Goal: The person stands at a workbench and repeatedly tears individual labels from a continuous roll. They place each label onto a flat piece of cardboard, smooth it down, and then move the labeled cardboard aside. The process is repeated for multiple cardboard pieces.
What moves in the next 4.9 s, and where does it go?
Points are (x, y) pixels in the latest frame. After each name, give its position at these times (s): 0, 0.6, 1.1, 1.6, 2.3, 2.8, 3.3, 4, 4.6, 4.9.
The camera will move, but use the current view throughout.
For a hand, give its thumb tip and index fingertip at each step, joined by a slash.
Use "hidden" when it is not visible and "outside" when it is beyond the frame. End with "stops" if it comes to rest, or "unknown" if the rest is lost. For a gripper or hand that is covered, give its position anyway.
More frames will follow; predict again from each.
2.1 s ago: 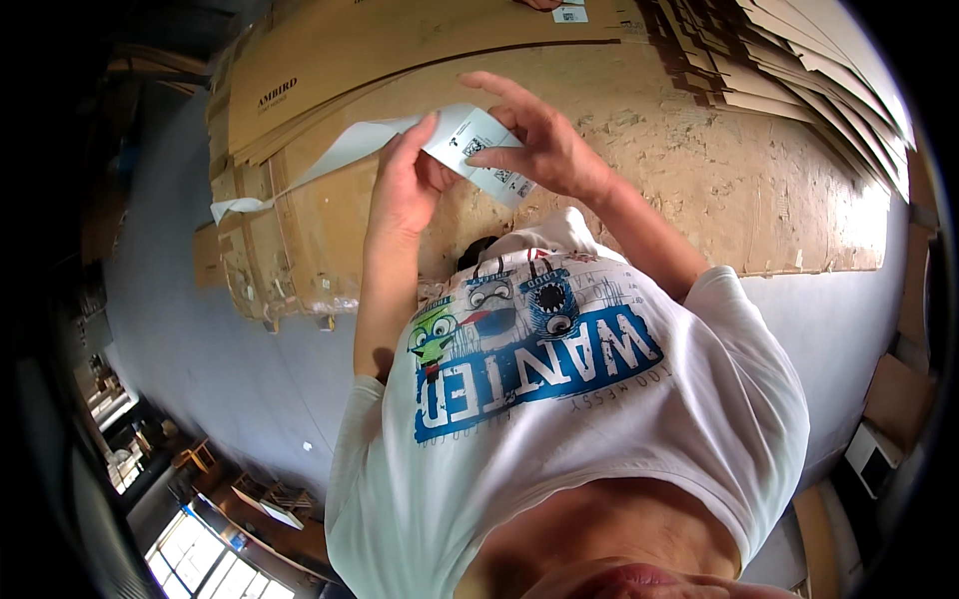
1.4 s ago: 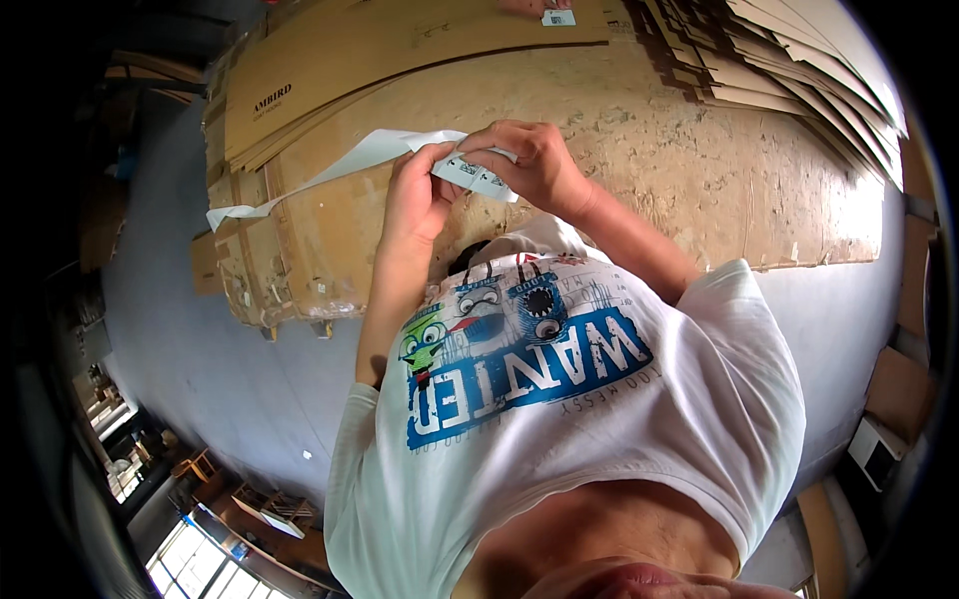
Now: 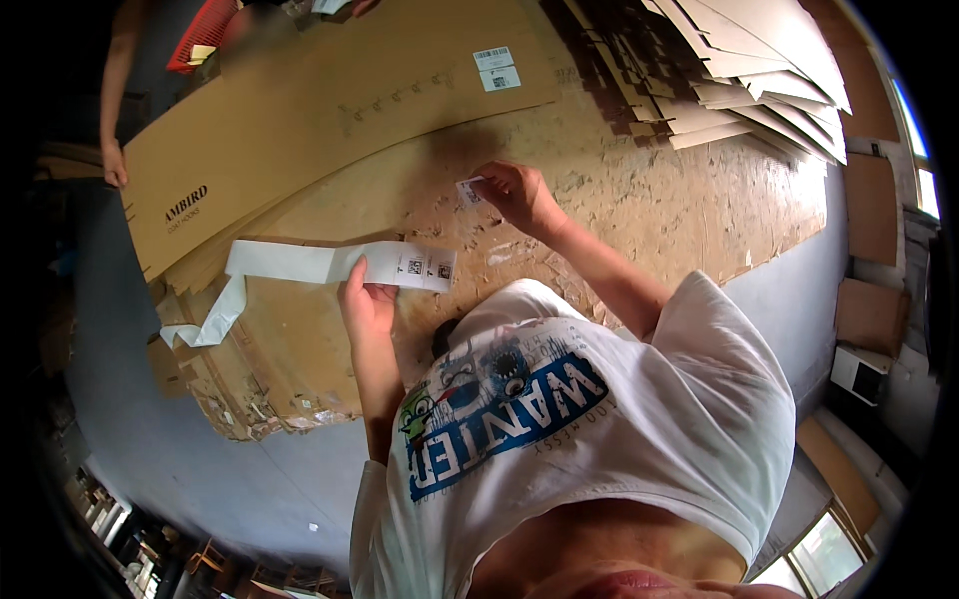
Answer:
long white label backing strip: (322, 264) (328, 260) (326, 254) (332, 255) (332, 251) (324, 260) (314, 267) (211, 282) (214, 267) (180, 304)
small white QR label: (470, 190) (500, 155) (494, 80) (491, 78) (491, 77) (497, 79) (497, 79) (497, 79) (497, 79) (475, 63)
left hand: (360, 259)/(367, 250) (369, 257)/(375, 250) (370, 251)/(373, 246) (370, 252)/(377, 246) (375, 247)/(382, 241) (367, 254)/(373, 247) (348, 262)/(353, 252) (172, 267)/(177, 271) (163, 255)/(165, 264) (141, 266)/(141, 268)
right hand: (480, 189)/(477, 184) (506, 149)/(507, 142) (501, 77)/(502, 72) (496, 78)/(502, 71) (502, 73)/(505, 68) (520, 72)/(535, 68) (552, 85)/(566, 86) (571, 92)/(582, 88) (567, 99)/(579, 102) (503, 108)/(493, 126)

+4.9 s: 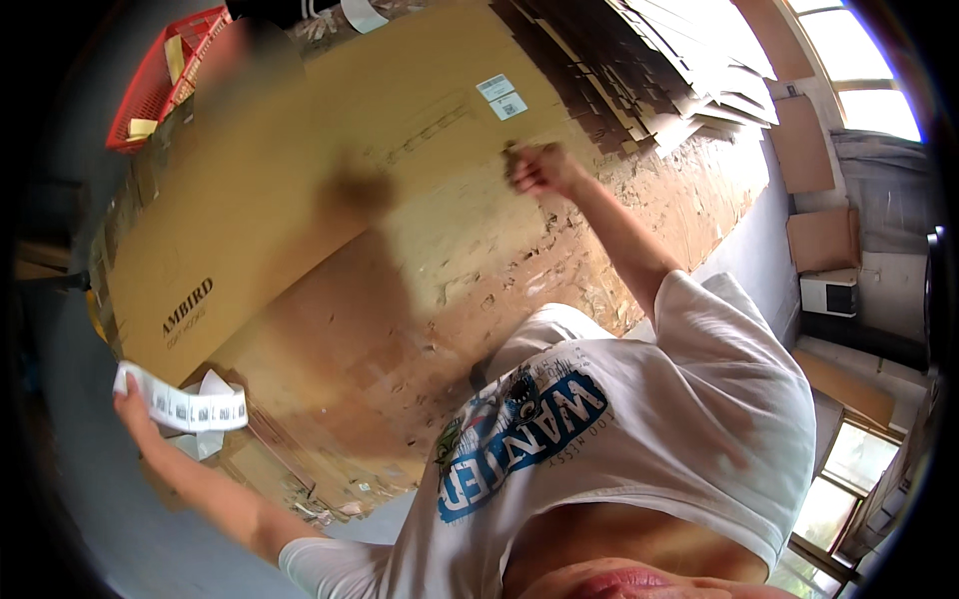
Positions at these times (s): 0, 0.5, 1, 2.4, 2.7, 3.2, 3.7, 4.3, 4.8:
long white label backing strip: (180, 409) (212, 520) (331, 526) (516, 242) (502, 241) (389, 276) (383, 276) (378, 284) (405, 323)
small white QR label: (508, 106) (463, 31) outside hidden hidden hidden hidden hidden hidden
small white QR label: hidden hidden hidden (628, 271) (618, 264) (549, 137) (486, 116) (484, 117) (517, 121)
flat AMBIRD cardboard box blank: (322, 187) (284, 213) (393, 144) (698, 51) stops
left hand: (125, 370)/(125, 373) (210, 513)/(211, 511) (350, 506)/(342, 501) (548, 210)/(538, 203) (551, 207)/(544, 204) (401, 260)/(396, 257) (405, 270)/(396, 266) (401, 285)/(392, 278) (437, 305)/(429, 294)
right hand: (516, 147)/(506, 166) (408, 178)/(396, 169) (607, 229)/(581, 146) (602, 254)/(591, 223) (593, 248)/(585, 232) (542, 137)/(539, 132) (480, 109)/(487, 105) (491, 107)/(505, 98) (506, 273)/(482, 247)

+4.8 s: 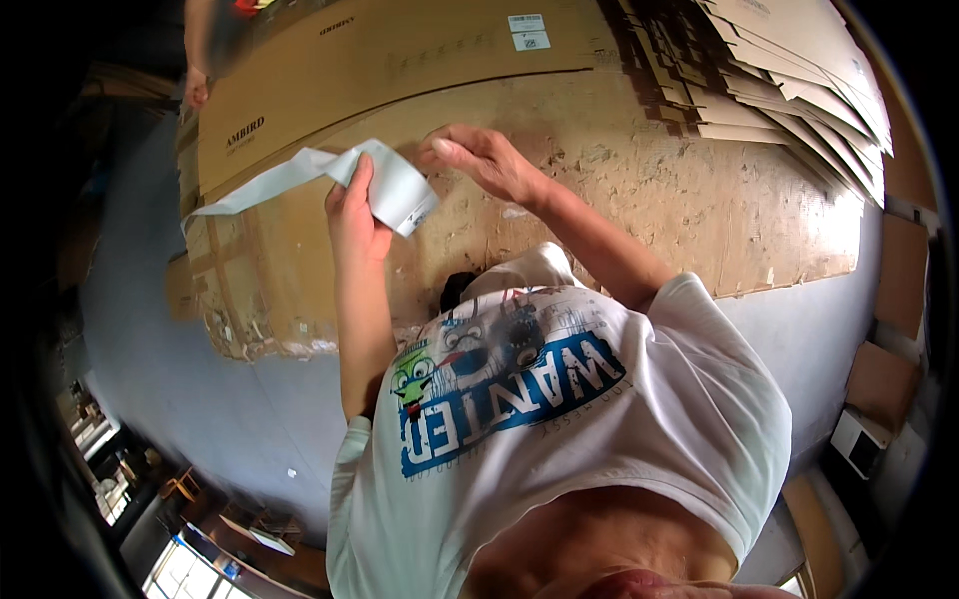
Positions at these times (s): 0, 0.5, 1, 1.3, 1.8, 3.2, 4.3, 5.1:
long white label backing strip: (337, 163) (406, 196) (412, 200) (404, 195) (404, 156) (375, 146) (183, 314) (233, 194)
small white QR label: hidden (484, 231) (487, 225) (474, 225) (470, 195) (513, 68) (556, 46) (571, 60)
left hand: (365, 157)/(372, 152) (447, 183)/(463, 176) (461, 210)/(475, 196) (451, 198)/(466, 193) (448, 177)/(465, 180) (384, 178)/(388, 167) (172, 377)/(150, 370) (210, 183)/(209, 196)
right hand: (442, 155)/(440, 132) (507, 240)/(489, 195) (496, 242)/(493, 211) (489, 227)/(481, 196) (477, 195)/(471, 180) (533, 72)/(534, 66) (557, 42)/(576, 39) (607, 68)/(615, 74)

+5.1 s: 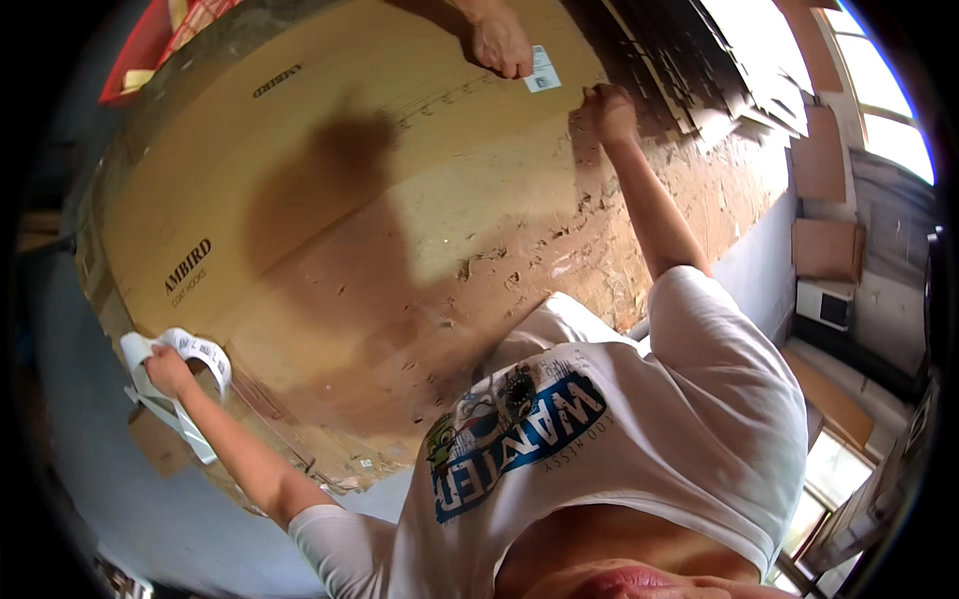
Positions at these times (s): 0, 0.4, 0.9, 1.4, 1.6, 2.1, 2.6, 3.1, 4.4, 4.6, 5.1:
long white label backing strip: (187, 352) (162, 345) (162, 446) (291, 521) (339, 476) (718, 271) (684, 296) (633, 329) (542, 227) (552, 214) (537, 214)
small white QR label: (542, 81) (540, 79) (505, 67) outside outside hidden hidden hidden hidden hidden hidden
small white QR label: hidden hidden hidden hidden hidden hidden (686, 304) (650, 334) (580, 260) (584, 260) (578, 247)
flat AMBIRD cardboard box blank: (330, 157) (331, 144) (293, 165) (376, 169) (581, 80) outside (744, 52) stops
left hand: (155, 352)/(161, 366) (131, 343)/(135, 359) (128, 441)/(127, 433) (316, 524)/(302, 511) (357, 469)/(337, 454) (729, 273)/(717, 238) (693, 277)/(676, 249) (636, 313)/(637, 292) (550, 240)/(545, 225) (553, 238)/(552, 222) (522, 235)/(525, 221)
right hand: (586, 87)/(590, 90) (588, 92)/(598, 93) (474, 145)/(444, 160) (546, 179)/(517, 182) (746, 142)/(737, 116) (752, 61)/(748, 71) (693, 324)/(702, 272) (676, 329)/(679, 304) (597, 271)/(597, 246) (603, 262)/(604, 241) (609, 243)/(621, 238)

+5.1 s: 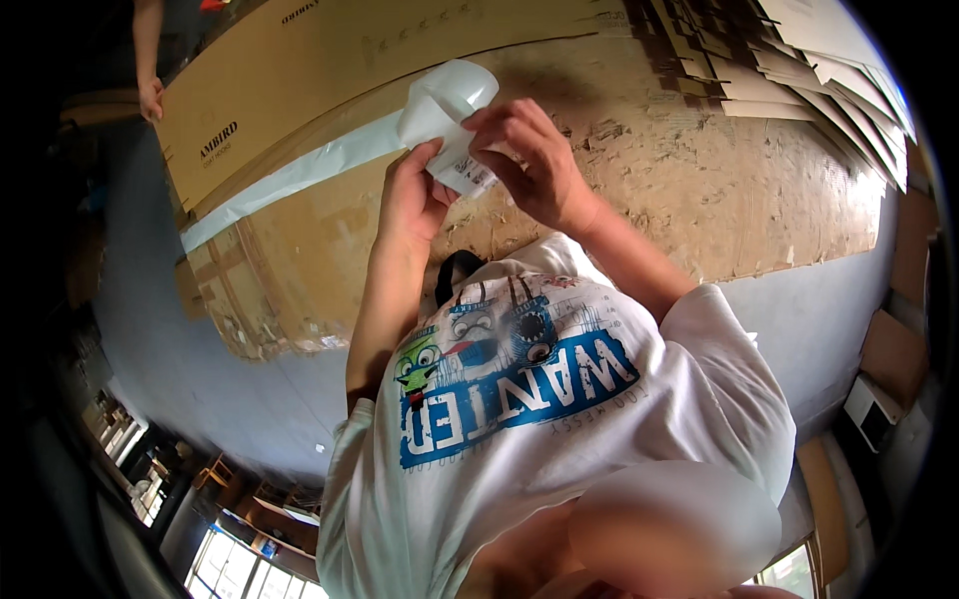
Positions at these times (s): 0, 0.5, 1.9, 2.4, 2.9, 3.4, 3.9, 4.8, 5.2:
long white label backing strip: (427, 117) (340, 199) (268, 257) (306, 236) (324, 220) (320, 192) (314, 182) stops
small white QR label: (477, 157) (532, 12) (506, 1) hidden hidden hidden hidden hidden hidden
small white QR label: hidden hidden hidden (382, 338) (409, 300) (542, 19) (520, 4) (523, 3) (528, 4)
left hand: (434, 140)/(454, 132) (279, 248)/(290, 222) (256, 287)/(260, 264) (311, 226)/(330, 194) (373, 222)/(387, 205) (330, 235)/(329, 222) (340, 213)/(336, 201) (342, 209)/(337, 199) (333, 217)/(330, 206)
right hand: (488, 152)/(492, 145) (544, 4)/(553, 2) (496, 17)/(530, 4) (406, 297)/(362, 251) (423, 258)/(407, 250) (540, 13)/(548, 3) (526, 3)/outside (527, 3)/outside (543, 1)/outside

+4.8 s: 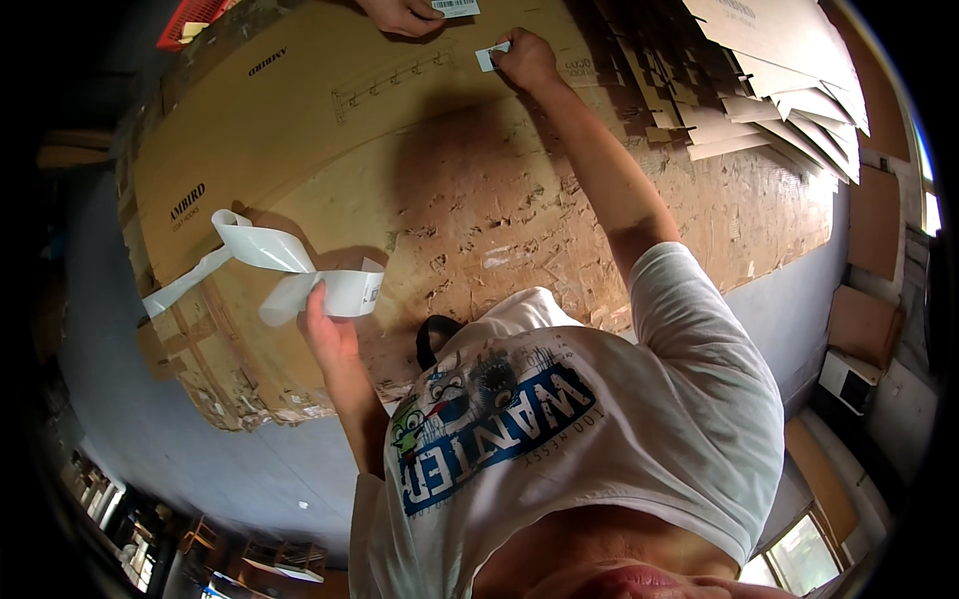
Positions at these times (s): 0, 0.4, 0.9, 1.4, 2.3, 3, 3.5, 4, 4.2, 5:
long white label backing strip: (285, 258) (287, 256) (290, 247) (283, 240) (251, 237) (255, 264) (452, 90) (558, 82) (556, 139) (436, 173)
small white QR label: (493, 57) (499, 59) (499, 59) (499, 59) outside hidden hidden hidden hidden hidden
flat AMBIRD cardboard box blank: (330, 90) (330, 90) (330, 90) (330, 90) (271, 97) outside outside (804, 88) stops
left hand: (319, 286)/(311, 274) (311, 295)/(305, 282) (317, 301)/(312, 287) (317, 243)/(317, 227) (245, 271)/(250, 254) (278, 209)/(288, 226) (464, 30)/(472, 37) (591, 42)/(590, 49) (563, 78)/(576, 80) (457, 180)/(473, 161)
right hand: (491, 53)/(504, 44) (508, 50)/(536, 45) (539, 77)/(570, 67) (552, 87)/(570, 83) (518, 15)/outside unknown

